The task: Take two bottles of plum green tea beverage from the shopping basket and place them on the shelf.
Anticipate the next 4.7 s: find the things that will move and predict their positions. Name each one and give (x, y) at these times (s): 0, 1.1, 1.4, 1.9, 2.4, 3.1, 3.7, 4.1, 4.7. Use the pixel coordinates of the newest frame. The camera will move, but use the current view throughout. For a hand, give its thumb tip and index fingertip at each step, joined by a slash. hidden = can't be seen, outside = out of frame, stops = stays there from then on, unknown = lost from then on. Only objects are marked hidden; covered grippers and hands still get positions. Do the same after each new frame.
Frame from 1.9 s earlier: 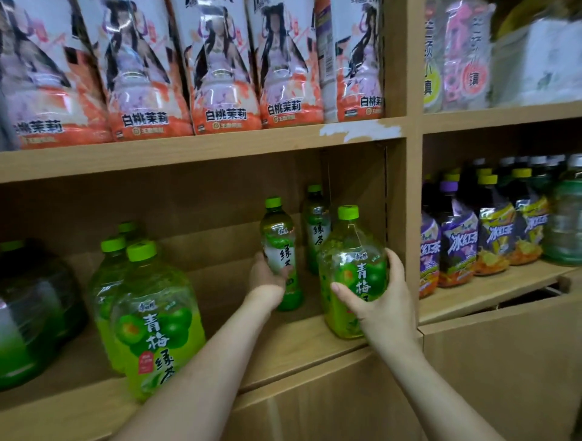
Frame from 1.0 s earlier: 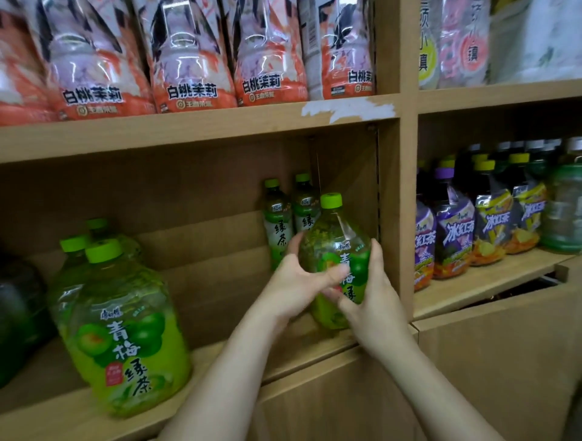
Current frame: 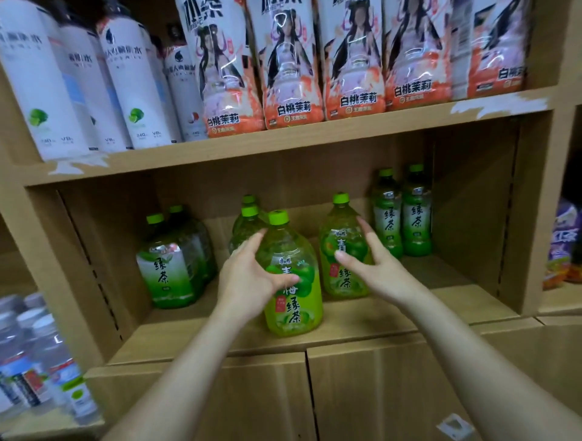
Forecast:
large plum green tea bottle: (345, 247) (379, 243) (355, 231) (337, 222) (333, 225) (328, 200) stops
large plum green tea bottle: (289, 275) (328, 244) (293, 231) stops
large plum green tea bottle: (246, 232) (246, 232) (246, 232) (257, 258) (261, 254) (315, 241) (339, 237) (342, 236) (355, 246)
left hand: (303, 280)/(264, 226) (320, 250)/(334, 210) (301, 250)/(307, 206) (266, 271)/(235, 228) (268, 269)/(240, 231) (289, 247)/(240, 220) (327, 251)/(304, 217) (342, 256)/(314, 220) (431, 272)/(459, 272)
right hand: (330, 250)/(356, 210) (374, 250)/(407, 209) (331, 260)/(355, 212) (300, 250)/(332, 211) (327, 250)/(334, 210) (310, 249)/(326, 211) (342, 244)/(351, 208) (343, 243)/(357, 210) (486, 309)/(469, 288)

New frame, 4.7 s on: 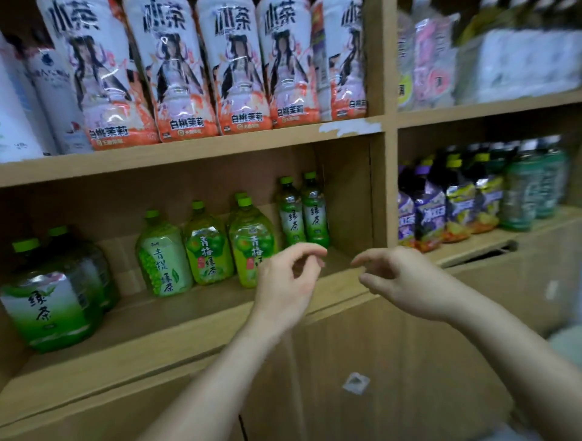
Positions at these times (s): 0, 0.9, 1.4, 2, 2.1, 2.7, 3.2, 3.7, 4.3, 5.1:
large plum green tea bottle: hidden hidden hidden hidden hidden hidden hidden hidden (546, 369) (239, 284)
large plum green tea bottle: hidden hidden hidden hidden hidden hidden hidden hidden (397, 344) (180, 298)
left hand: (314, 257)/(331, 253) outside unknown

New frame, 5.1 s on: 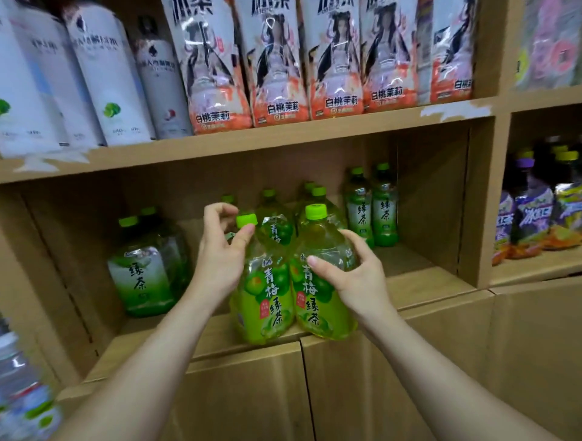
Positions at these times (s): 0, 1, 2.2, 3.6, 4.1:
large plum green tea bottle: (323, 275) (291, 262) hidden hidden hidden
large plum green tea bottle: (261, 282) (242, 262) hidden hidden hidden
left hand: (249, 224)/(238, 210) (263, 266)/(214, 226) unknown
right hand: (304, 261)/(332, 229) (306, 297)/(319, 247) unknown

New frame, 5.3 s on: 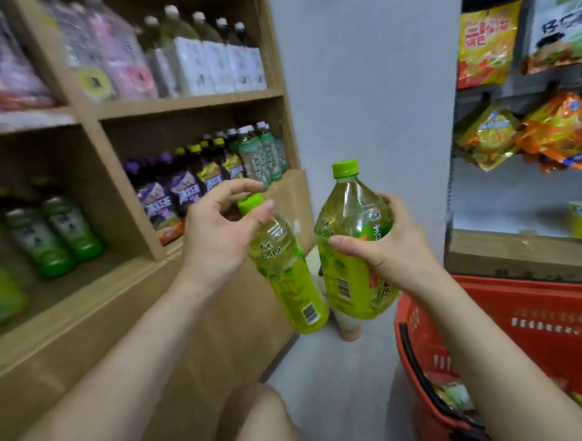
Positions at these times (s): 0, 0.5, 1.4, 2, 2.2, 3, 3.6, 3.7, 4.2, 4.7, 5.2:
large plum green tea bottle: (356, 244) (90, 276) outside outside stops
slim plum green tea bottle: (284, 266) outside outside outside outside (84, 234) (75, 231) (77, 230) (80, 222) (80, 218) (59, 211)
left hand: (273, 205)/(266, 189) outside outside outside outside (102, 263)/(76, 243) (24, 305)/(3, 273) (23, 298)/(4, 266) (107, 238)/(79, 243) (100, 231)/(84, 238) (140, 255)/(152, 249)
right hand: (329, 242)/(363, 200) (30, 282)/(111, 211) outside/(8, 243) outside outside (96, 268)/(109, 233) (88, 261)/(105, 229) (89, 261)/(107, 229) (102, 253)/(110, 229) (107, 256)/(114, 232) (162, 260)/(153, 256)

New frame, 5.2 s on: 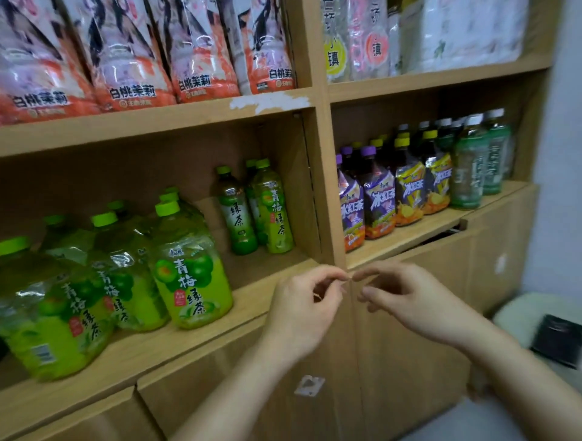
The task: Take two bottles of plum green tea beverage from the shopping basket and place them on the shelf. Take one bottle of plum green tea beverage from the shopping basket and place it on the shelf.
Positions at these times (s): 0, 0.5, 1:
left hand: (341, 282)/(356, 279) outside unknown
right hand: (360, 294)/(350, 284) outside unknown

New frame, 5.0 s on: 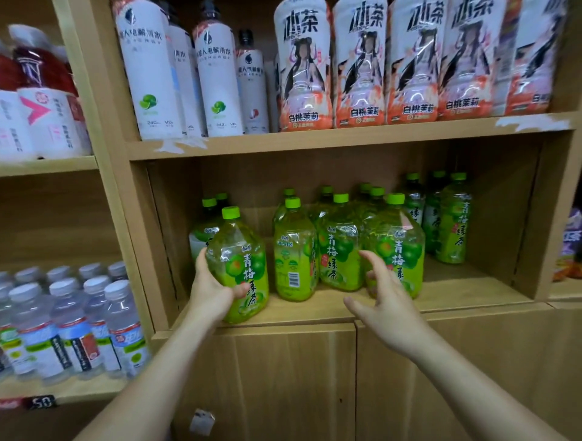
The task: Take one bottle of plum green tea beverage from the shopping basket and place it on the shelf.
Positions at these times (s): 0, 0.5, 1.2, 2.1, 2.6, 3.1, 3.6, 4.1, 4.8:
large plum green tea bottle: (342, 244) (342, 244) (347, 236) (338, 234) (342, 229) stops
large plum green tea bottle: (295, 251) (303, 248) (304, 242) (307, 230) (318, 222) stops
large plum green tea bottle: (395, 247) (394, 245) (417, 232) (417, 232) (417, 232) (404, 244) (376, 249) (369, 249) (355, 245)
large plum green tea bottle: (237, 266) (230, 266) (230, 266) (230, 266) (230, 266) (230, 266) (234, 261) (260, 262) (296, 254)
left hand: (253, 288)/(215, 247) (310, 253)/(291, 211) (302, 258)/(295, 204) (306, 246)/(299, 210) (340, 256)/(348, 213) (328, 257)/(330, 216) (269, 266)/(210, 231) (293, 264)/(247, 224) (323, 261)/(281, 225)
right hand: (342, 297)/(359, 248) (369, 245)/(411, 200) (342, 237)/(350, 183) (328, 239)/(324, 204) (382, 237)/(416, 181) (369, 249)/(407, 190) (339, 251)/(377, 193) (338, 253)/(381, 212) (330, 254)/(368, 214)

